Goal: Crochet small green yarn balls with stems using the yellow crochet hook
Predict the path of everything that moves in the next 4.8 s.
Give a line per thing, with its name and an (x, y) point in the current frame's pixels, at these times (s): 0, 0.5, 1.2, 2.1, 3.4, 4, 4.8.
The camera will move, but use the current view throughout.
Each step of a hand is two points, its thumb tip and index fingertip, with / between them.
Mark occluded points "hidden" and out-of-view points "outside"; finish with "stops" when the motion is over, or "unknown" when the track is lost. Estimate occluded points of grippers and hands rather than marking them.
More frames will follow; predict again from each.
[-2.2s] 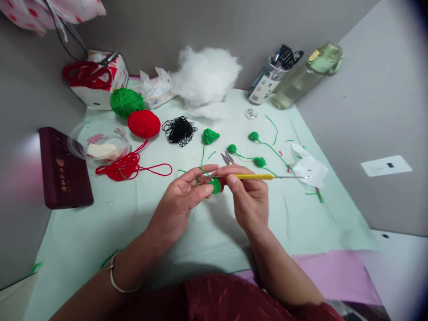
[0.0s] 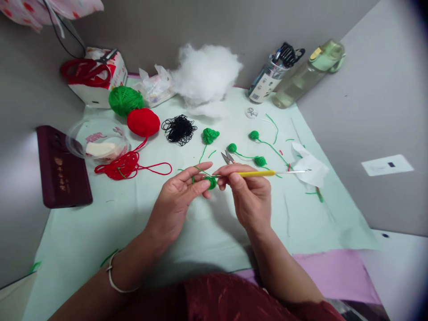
yellow crochet hook: (257, 174) (258, 200) (259, 172) (256, 170) (237, 213) (260, 166) (268, 178)
right hand: (229, 173)/(221, 174) (224, 189)/(211, 185) (235, 172)/(225, 175) (232, 171)/(220, 173) (218, 187)/(209, 180) (239, 170)/(227, 175) (240, 178)/(225, 178)

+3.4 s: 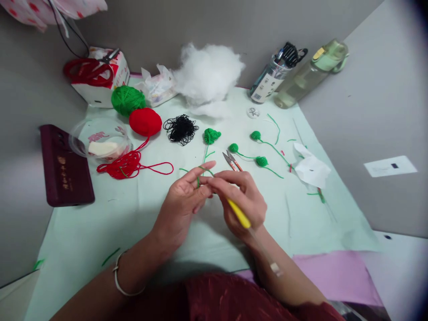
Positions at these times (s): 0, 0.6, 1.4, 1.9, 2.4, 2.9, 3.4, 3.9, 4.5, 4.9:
yellow crochet hook: (239, 213) (262, 166) (270, 178) (269, 176) (265, 170) (230, 221) (256, 188) (256, 178) (254, 205) (266, 175)
right hand: (220, 187)/(211, 180) (240, 169)/(228, 175) (241, 178)/(227, 178) (238, 175)/(225, 175) (241, 172)/(227, 178) (219, 191)/(205, 188) (222, 183)/(211, 179) (230, 176)/(221, 176) (221, 190)/(208, 188) (242, 174)/(230, 177)

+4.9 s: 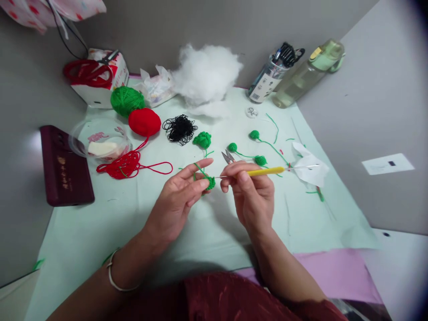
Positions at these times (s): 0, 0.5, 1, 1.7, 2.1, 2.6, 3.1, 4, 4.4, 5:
yellow crochet hook: (264, 172) (252, 191) (253, 176) (258, 164) (259, 201) (269, 177) (267, 176) (265, 174) (259, 192) (259, 174)
small loose bundle of green yarn: (203, 140) (203, 140) (203, 140) (203, 140) (203, 140) (203, 140) (203, 140) (203, 140) (203, 140) (199, 156)
right hand: (240, 172)/(229, 175) (220, 182)/(211, 177) (225, 173)/(215, 174) (239, 166)/(226, 173) (225, 189)/(213, 185) (239, 176)/(225, 176) (232, 176)/(221, 174) (237, 174)/(223, 177) (225, 186)/(213, 183) (236, 170)/(226, 173)

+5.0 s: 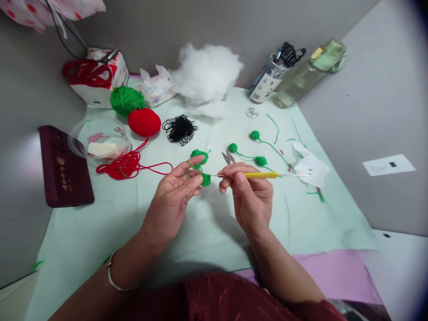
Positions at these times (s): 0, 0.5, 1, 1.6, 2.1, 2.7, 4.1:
yellow crochet hook: (259, 176) (246, 198) (250, 177) (258, 168) (260, 195) (260, 195) (233, 173)
small green crochet piece: (205, 180) (213, 186) (215, 185) (212, 180) (209, 179) (208, 184) (208, 179)
left hand: (206, 174)/(204, 159) (214, 180)/(211, 162) (216, 182)/(213, 165) (211, 175)/(212, 164) (210, 178)/(208, 169) (210, 180)/(216, 168) (211, 175)/(207, 165)
right hand: (237, 171)/(226, 174) (218, 183)/(208, 179) (227, 176)/(216, 176) (236, 169)/(223, 173) (227, 186)/(213, 184) (229, 186)/(215, 182) (212, 172)/(204, 174)

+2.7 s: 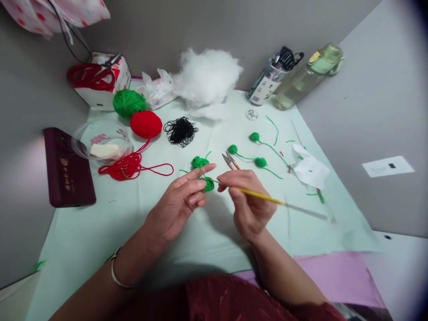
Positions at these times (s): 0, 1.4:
yellow crochet hook: (259, 195) (233, 174)
left hand: (210, 181)/(216, 169) (211, 176)/(207, 166)
right hand: (229, 187)/(215, 182) (212, 173)/(205, 175)

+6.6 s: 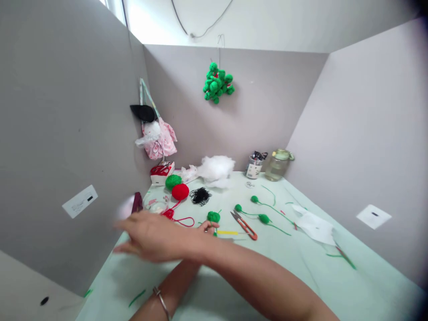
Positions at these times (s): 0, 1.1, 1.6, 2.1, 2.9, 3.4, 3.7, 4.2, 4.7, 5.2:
yellow crochet hook: (227, 233) (248, 230) (290, 287) (276, 282) (275, 279) (269, 276) (265, 262) (278, 276) (287, 296) (282, 282)
small green crochet piece: (215, 235) (225, 240) (258, 284) (241, 269) (241, 264) (243, 269) (248, 276) (246, 278) (250, 285) (247, 282)
left hand: (215, 222)/(215, 218) (229, 226)/(231, 223) (259, 273)/(252, 257) (247, 270)/(234, 247) (244, 266)/(235, 245) (246, 265)/(238, 240) (248, 267)/(246, 248) (246, 268)/(238, 241) stops
right hand: (112, 253)/(111, 232) (303, 224)/(297, 221) (269, 275)/(258, 274) (245, 273)/(247, 270) (246, 265)/(247, 263) (248, 274)/(249, 265) (252, 266)/(248, 263) (256, 270)/(249, 268) (251, 277)/(244, 274) (255, 272)/(247, 273)

